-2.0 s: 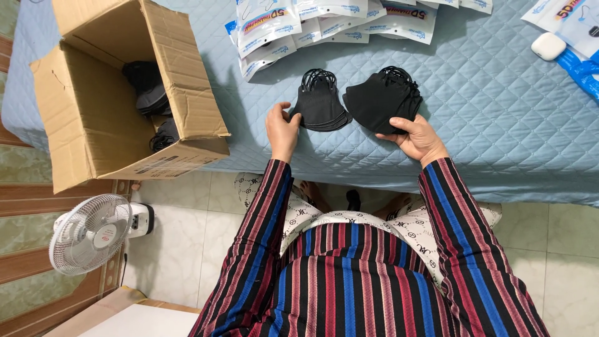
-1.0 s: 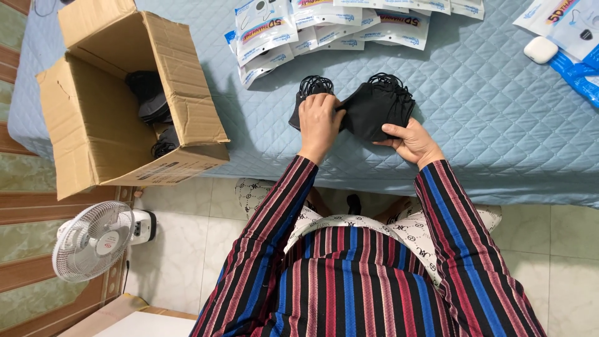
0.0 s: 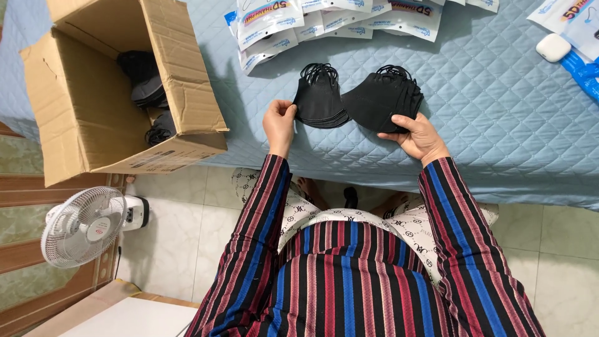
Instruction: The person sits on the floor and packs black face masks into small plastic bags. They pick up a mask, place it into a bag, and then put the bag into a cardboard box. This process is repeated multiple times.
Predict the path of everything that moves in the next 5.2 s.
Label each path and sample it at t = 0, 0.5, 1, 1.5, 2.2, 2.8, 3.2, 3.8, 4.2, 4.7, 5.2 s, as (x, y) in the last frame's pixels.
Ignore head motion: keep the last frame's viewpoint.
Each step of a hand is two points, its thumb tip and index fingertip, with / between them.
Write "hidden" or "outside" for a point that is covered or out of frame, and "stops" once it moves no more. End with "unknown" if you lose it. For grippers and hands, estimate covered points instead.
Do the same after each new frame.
black face mask: hidden hidden (369, 104) (324, 97) hidden hidden hidden hidden hidden hidden hidden
black face mask: hidden hidden hidden hidden hidden hidden hidden (379, 102) (349, 73) (315, 85) (322, 95)
left hand: (295, 107)/(291, 105) (315, 107)/(305, 92) (341, 106)/(341, 100) (305, 112)/(303, 108) (354, 104)/(346, 88) (300, 98)/(296, 95) (323, 99)/(318, 85) (351, 106)/(349, 101) (321, 87)/(319, 82) (289, 99)/(287, 94) (299, 113)/(300, 106)
right hand: (390, 116)/(388, 103) (389, 120)/(387, 106) (387, 122)/(385, 107) (397, 115)/(393, 102) (389, 121)/(387, 104) (398, 109)/(389, 99) (400, 107)/(386, 101) (392, 114)/(385, 102) (393, 115)/(387, 102) (402, 106)/(391, 98) (396, 111)/(388, 100)

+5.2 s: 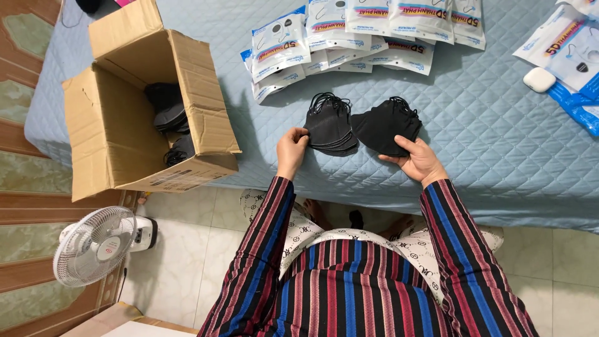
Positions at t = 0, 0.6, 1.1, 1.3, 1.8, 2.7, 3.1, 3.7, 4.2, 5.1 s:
open cardboard box: (152, 112) (152, 112) (152, 112) (152, 112) (152, 112) (139, 116) (151, 119) (154, 108) stops
black face mask: hidden hidden (375, 127) (340, 112) hidden hidden hidden hidden hidden hidden
left hand: (307, 138)/(307, 132) (346, 133)/(338, 115) (347, 130)/(346, 127) (317, 122)/(316, 119) (292, 127)/(285, 115) (156, 159)/(149, 148) (188, 150)/(173, 135) (298, 129)/(289, 111) (346, 133)/(343, 127) (326, 135)/(313, 120)
right hand: (397, 137)/(389, 127) (388, 142)/(383, 131) (388, 142)/(384, 131) (391, 139)/(387, 129) (392, 139)/(388, 128) (390, 139)/(385, 127) (392, 139)/(386, 126) (387, 142)/(380, 130) (383, 145)/(378, 134) (399, 131)/(384, 126)

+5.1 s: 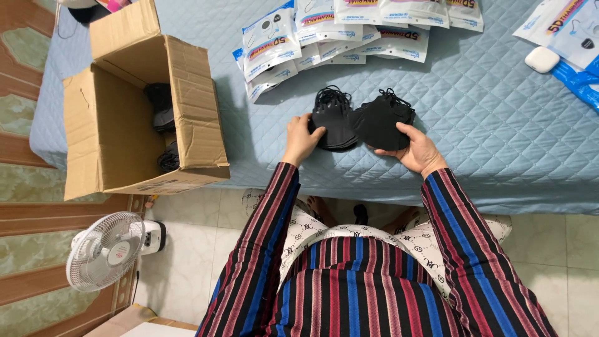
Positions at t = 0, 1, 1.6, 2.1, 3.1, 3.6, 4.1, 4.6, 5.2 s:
black face mask: hidden hidden hidden hidden hidden (364, 110) (330, 122) hidden hidden
left hand: (324, 130)/(310, 115) (330, 118)/(329, 110) (328, 121)/(325, 106) (359, 126)/(356, 117) (351, 125)/(341, 109) (336, 117)/(335, 112) (305, 133)/(296, 123) (355, 130)/(354, 111) (356, 131)/(354, 118)
right hand: (397, 122)/(381, 118) (391, 128)/(382, 122) (398, 123)/(381, 123) (393, 129)/(382, 122) (397, 125)/(383, 123) (394, 123)/(380, 124) (410, 113)/(382, 121) (396, 125)/(377, 129) (391, 127)/(376, 129)

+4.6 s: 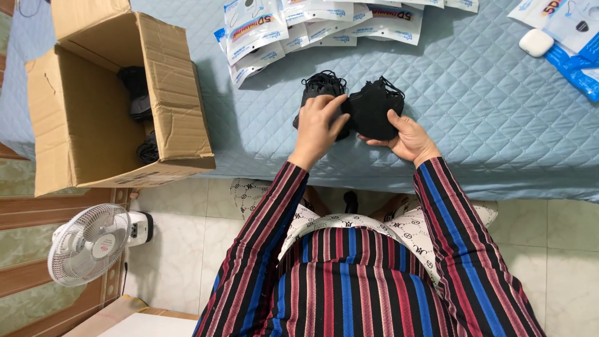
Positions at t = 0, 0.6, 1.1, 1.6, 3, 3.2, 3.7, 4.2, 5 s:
black face mask: hidden (367, 111) (335, 91) (320, 105) hidden hidden hidden hidden hidden
black face mask: hidden hidden hidden hidden (319, 89) (321, 104) hidden hidden hidden
left hand: (346, 116)/(345, 97) (347, 118)/(345, 104) (306, 98)/(304, 91) (297, 117)/(295, 112) (294, 100)/(294, 95) (298, 117)/(297, 110) (345, 111)/(343, 88) (341, 114)/(339, 104) (339, 113)/(338, 111)
right hand: (388, 110)/(369, 115) (383, 113)/(368, 116) (387, 109)/(371, 110) (402, 98)/(372, 106) (404, 98)/(376, 102) (399, 100)/(373, 105) (383, 116)/(369, 115) (381, 118)/(370, 116) (385, 118)/(377, 117)

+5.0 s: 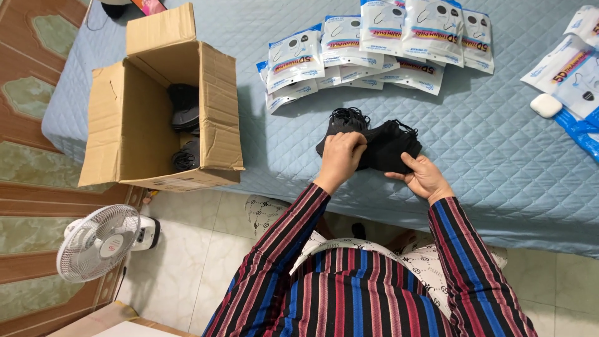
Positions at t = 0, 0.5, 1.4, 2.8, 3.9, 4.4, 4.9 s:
bunch of black face masks: (390, 148) (409, 140) (385, 147) (381, 154) (407, 156) (378, 164) (379, 163)
black face mask: (382, 146) (349, 138) hidden hidden hidden hidden hidden
left hand: (364, 147)/(364, 144) (326, 144)/(324, 142) (351, 147)/(347, 125) (348, 150)/(348, 138) (329, 148)/(325, 137) (357, 155)/(356, 148) (353, 150)/(355, 147)
right hand: (403, 156)/(396, 154) (420, 147)/(410, 144) (391, 157)/(385, 152) (383, 161)/(383, 155) (423, 161)/(419, 158) (393, 167)/(387, 160) (397, 161)/(386, 157)

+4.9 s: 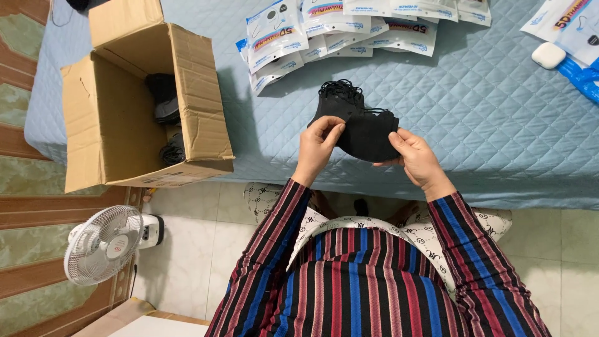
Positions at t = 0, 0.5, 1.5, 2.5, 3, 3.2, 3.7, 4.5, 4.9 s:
open cardboard box: (148, 103) (148, 103) (140, 109) (185, 145) (172, 104) (168, 104) (177, 80) (177, 93) (177, 93)
bunch of black face masks: (371, 136) (399, 118) hidden hidden hidden hidden hidden hidden hidden
stack of black face masks: (338, 106) (338, 106) (338, 117) (339, 115) (339, 115) (339, 115) (339, 115) (341, 117) (343, 121)
black face mask: (363, 136) (351, 118) hidden hidden hidden hidden hidden hidden hidden
left hand: (343, 125)/(345, 122) (328, 118)/(326, 106) (194, 131)/(180, 116) (217, 189)/(212, 163) (211, 135)/(199, 106) (206, 139)/(191, 110) (236, 87)/(218, 65) (318, 119)/(297, 105) (339, 119)/(324, 118)
right hand: (390, 132)/(378, 129) (413, 116)/(403, 116) (349, 123)/(376, 104) (231, 89)/(225, 84) (240, 68)/(250, 54) (313, 64)/(320, 46) (362, 117)/(381, 103) (344, 123)/(370, 110) (348, 127)/(365, 113)

